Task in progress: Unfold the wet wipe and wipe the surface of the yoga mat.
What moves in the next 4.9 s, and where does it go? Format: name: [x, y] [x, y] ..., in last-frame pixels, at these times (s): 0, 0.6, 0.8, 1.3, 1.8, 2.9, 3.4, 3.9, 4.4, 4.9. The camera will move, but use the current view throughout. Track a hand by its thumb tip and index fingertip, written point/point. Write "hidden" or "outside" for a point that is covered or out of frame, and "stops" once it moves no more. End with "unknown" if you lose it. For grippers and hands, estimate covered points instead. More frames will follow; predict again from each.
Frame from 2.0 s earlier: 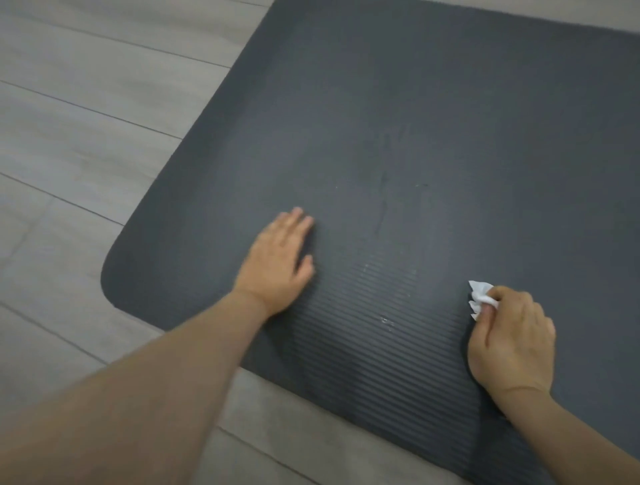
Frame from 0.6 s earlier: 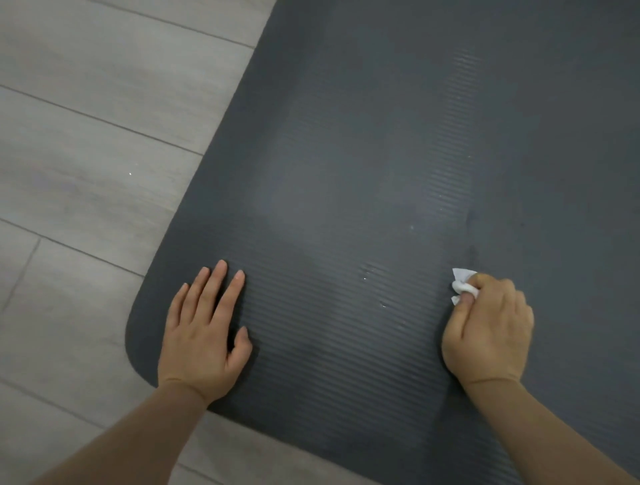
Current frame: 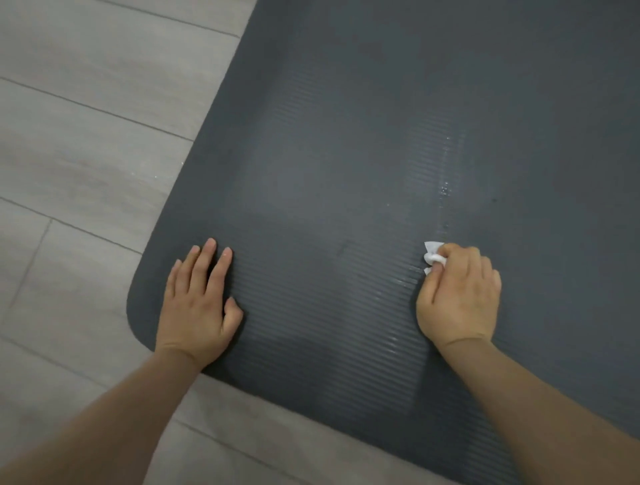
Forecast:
crumpled white wet wipe: [434, 257] [476, 226] [403, 151] [528, 272] [266, 183] [240, 212] [470, 339] [276, 271] [155, 276] [428, 385]
left hand: [231, 300]/[225, 254] [195, 289]/[227, 252] [193, 287]/[224, 252] [184, 275]/[208, 243] [157, 269]/[179, 234] [142, 212]/[159, 191] [141, 209]/[159, 195] [144, 224]/[159, 211] [144, 223]/[166, 201] [143, 225]/[166, 207]
right hand: [440, 266]/[440, 259] [476, 226]/[483, 222] [394, 164]/[402, 155] [522, 283]/[542, 289] [273, 196]/[270, 193] [242, 227]/[243, 213] [467, 343]/[479, 351] [280, 286]/[278, 268] [164, 284]/[161, 269] [418, 386]/[433, 389]

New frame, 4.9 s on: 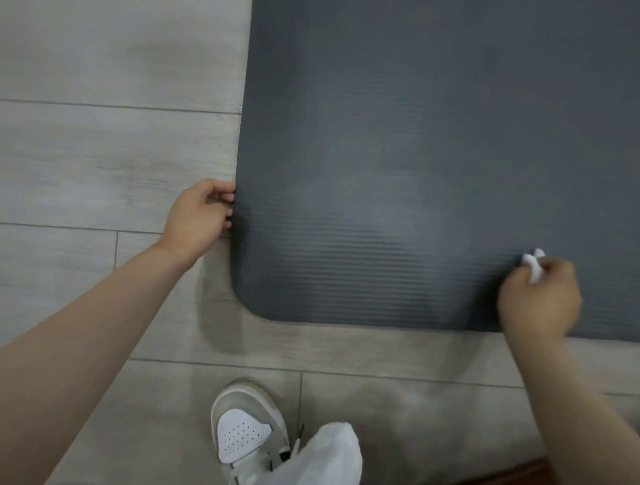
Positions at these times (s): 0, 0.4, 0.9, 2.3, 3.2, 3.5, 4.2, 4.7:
crumpled white wet wipe: [534, 265] [297, 256] [271, 268] [454, 292] [464, 328] [305, 295] [236, 135] [286, 38]
left hand: [221, 210]/[235, 186] [223, 209]/[237, 186] [225, 208]/[240, 188] [254, 236]/[240, 193] [236, 235]/[239, 199] [222, 221]/[206, 173] [236, 245]/[200, 163] [233, 245]/[200, 160]
right hand: [530, 267]/[534, 269] [311, 270]/[298, 255] [285, 274]/[271, 263] [447, 296]/[450, 288] [458, 331]/[456, 330] [319, 302]/[306, 302] [251, 141]/[242, 137] [292, 37]/[292, 29]

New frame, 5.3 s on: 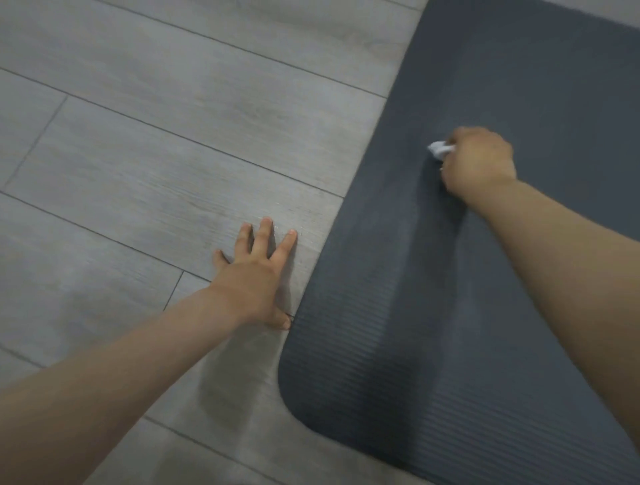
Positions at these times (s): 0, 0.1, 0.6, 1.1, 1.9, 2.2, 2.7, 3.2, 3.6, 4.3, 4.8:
crumpled white wet wipe: [440, 151] [433, 160] [442, 159] [390, 305] [507, 184] [418, 394] [517, 220] [584, 202] outside [526, 419] [529, 450]
left hand: [291, 324]/[289, 226] [291, 324]/[290, 227] [291, 325]/[292, 226] [292, 323]/[291, 226] [359, 356]/[386, 280] [376, 350]/[394, 268] [367, 362]/[396, 271] [368, 363]/[396, 269] [368, 363]/[395, 268] [372, 364]/[399, 268] [375, 365]/[400, 267]
right hand: [447, 158]/[446, 148] [438, 160]/[438, 161] [452, 167]/[444, 159] [410, 319]/[398, 319] [524, 194]/[515, 182] [440, 406]/[427, 403] [532, 237]/[520, 221] [588, 215]/[589, 200] outside [557, 446]/[546, 442] [550, 480]/[530, 468]

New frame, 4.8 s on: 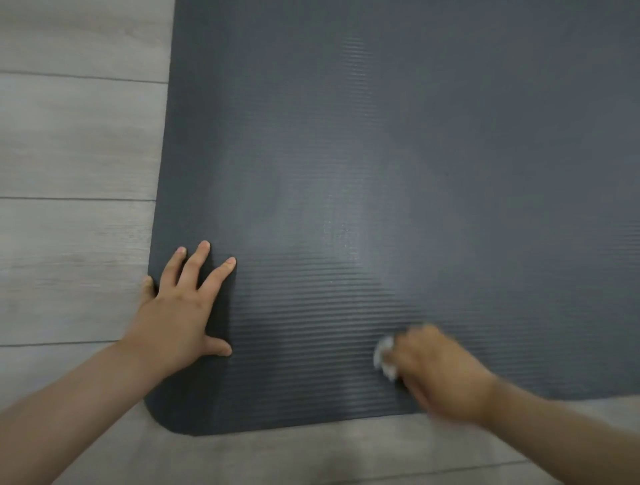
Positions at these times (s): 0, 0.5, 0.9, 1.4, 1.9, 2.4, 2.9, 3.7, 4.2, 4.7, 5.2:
crumpled white wet wipe: [385, 357] [426, 145] [420, 364] [436, 213] [463, 369] [448, 244] [425, 133] [456, 141] [250, 121] [235, 70] [471, 100]
left hand: [240, 348]/[232, 249] [241, 349]/[232, 248] [241, 350]/[233, 250] [239, 353]/[232, 251] [244, 321]/[229, 248] [245, 200]/[210, 159] [219, 205]/[188, 173] [213, 205]/[189, 175] [210, 206]/[193, 180] [211, 204]/[199, 171] [208, 205]/[198, 171]
right hand: [405, 373]/[387, 371] [434, 151]/[436, 146] [438, 371]/[420, 364] [442, 222]/[433, 214] [460, 372]/[456, 371] [450, 239]/[449, 245] [428, 141]/[429, 140] [459, 137]/[462, 145] [260, 126]/[253, 124] [240, 80]/[239, 75] [468, 102]/[470, 109]

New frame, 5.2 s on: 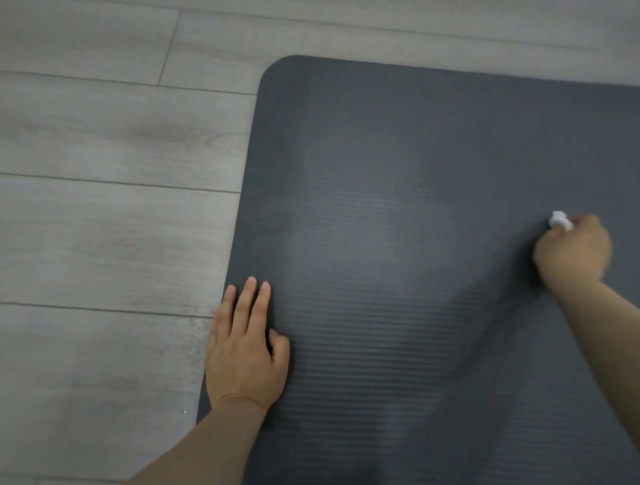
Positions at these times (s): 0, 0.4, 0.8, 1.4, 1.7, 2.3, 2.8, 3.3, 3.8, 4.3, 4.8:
crumpled white wet wipe: [561, 221] [247, 218] [456, 247] [420, 267] [419, 275] [411, 272] [411, 255] [414, 170] [305, 178] [209, 204] [412, 122]
left hand: [269, 329]/[260, 286] [272, 329]/[263, 284] [272, 328]/[263, 285] [273, 331]/[264, 290] [274, 329]/[265, 288] [275, 328]/[269, 287] [288, 276]/[280, 235] [286, 273]/[284, 232] [288, 275]/[286, 231] [284, 281]/[278, 252] [286, 277]/[288, 227]
right hand: [559, 226]/[558, 229] [257, 221]/[250, 216] [462, 251]/[458, 247] [431, 301]/[425, 265] [410, 327]/[413, 282] [394, 321]/[406, 283] [420, 257]/[421, 257] [426, 181]/[418, 169] [318, 188]/[304, 171] [218, 195]/[208, 188] [416, 126]/[411, 126]

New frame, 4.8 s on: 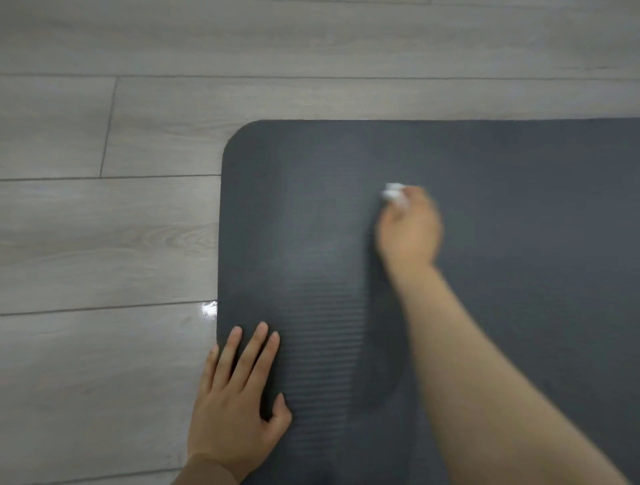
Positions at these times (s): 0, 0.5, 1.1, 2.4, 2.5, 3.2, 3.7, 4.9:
crumpled white wet wipe: [396, 195] [492, 170] [464, 153] [233, 144] [234, 181] [251, 292] [274, 268] [328, 180]
left hand: [279, 398]/[274, 333] [279, 402]/[276, 336] [284, 411]/[280, 340] [283, 408]/[280, 337] [282, 406]/[280, 336] [282, 407]/[277, 336] [282, 402]/[276, 334] [277, 397]/[274, 334]
right hand: [402, 201]/[395, 197] [498, 171]/[497, 172] [469, 152]/[475, 160] [244, 147]/[240, 147] [251, 184]/[235, 180] [269, 283]/[253, 291] [291, 269]/[276, 273] [336, 178]/[331, 177]

